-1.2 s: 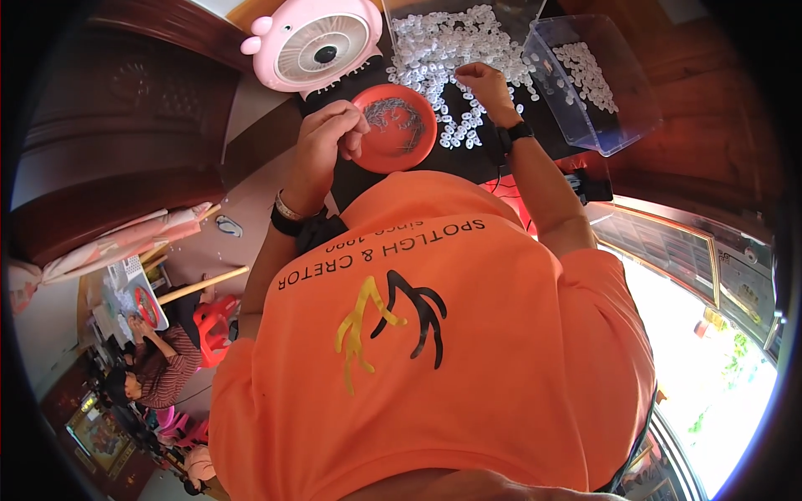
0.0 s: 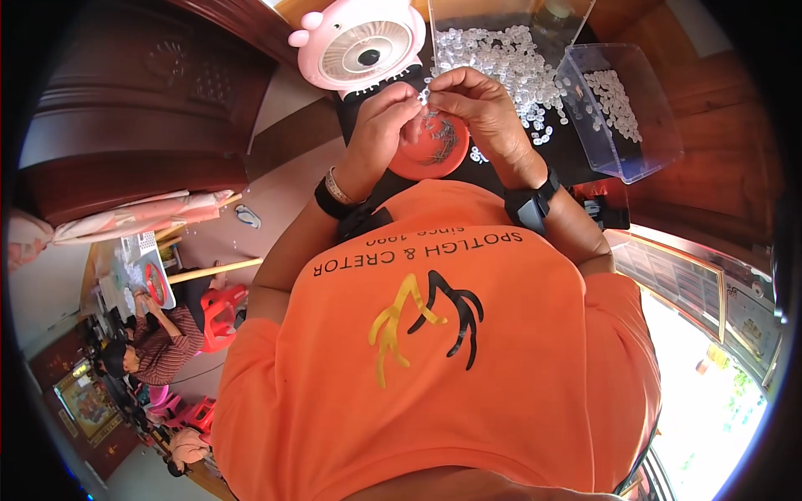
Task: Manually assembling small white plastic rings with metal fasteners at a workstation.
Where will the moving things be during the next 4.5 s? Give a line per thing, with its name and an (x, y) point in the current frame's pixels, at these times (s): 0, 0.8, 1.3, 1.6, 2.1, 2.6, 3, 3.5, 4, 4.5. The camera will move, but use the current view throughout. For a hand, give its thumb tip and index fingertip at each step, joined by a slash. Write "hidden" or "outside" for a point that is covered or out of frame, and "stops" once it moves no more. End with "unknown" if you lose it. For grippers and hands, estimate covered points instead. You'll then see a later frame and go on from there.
small white plastic ring: (424, 95) (412, 97) (388, 115) (359, 121) (366, 127) (372, 127) (379, 120) (419, 121) (425, 118) (419, 112)
small metal fastener: hidden hidden hidden hidden hidden hidden (437, 118) (422, 114) stops
left hand: (415, 100)/(422, 115) (403, 98)/(415, 117) (375, 109)/(383, 123) (354, 121)/(362, 131) (360, 126)/(366, 134) (367, 127)/(371, 136) (373, 122)/(378, 131) (414, 128)/(410, 128) (422, 124)/(420, 127) (416, 115)/(420, 125)
right hand: (439, 96)/(435, 87) (422, 102)/(416, 101) (419, 111)/(414, 104) (433, 134)/(433, 129) (432, 125)/(437, 125) (433, 123)/(437, 127) (437, 120)/(443, 127) (424, 103)/(430, 125) (429, 106)/(427, 127) (426, 111)/(422, 128)

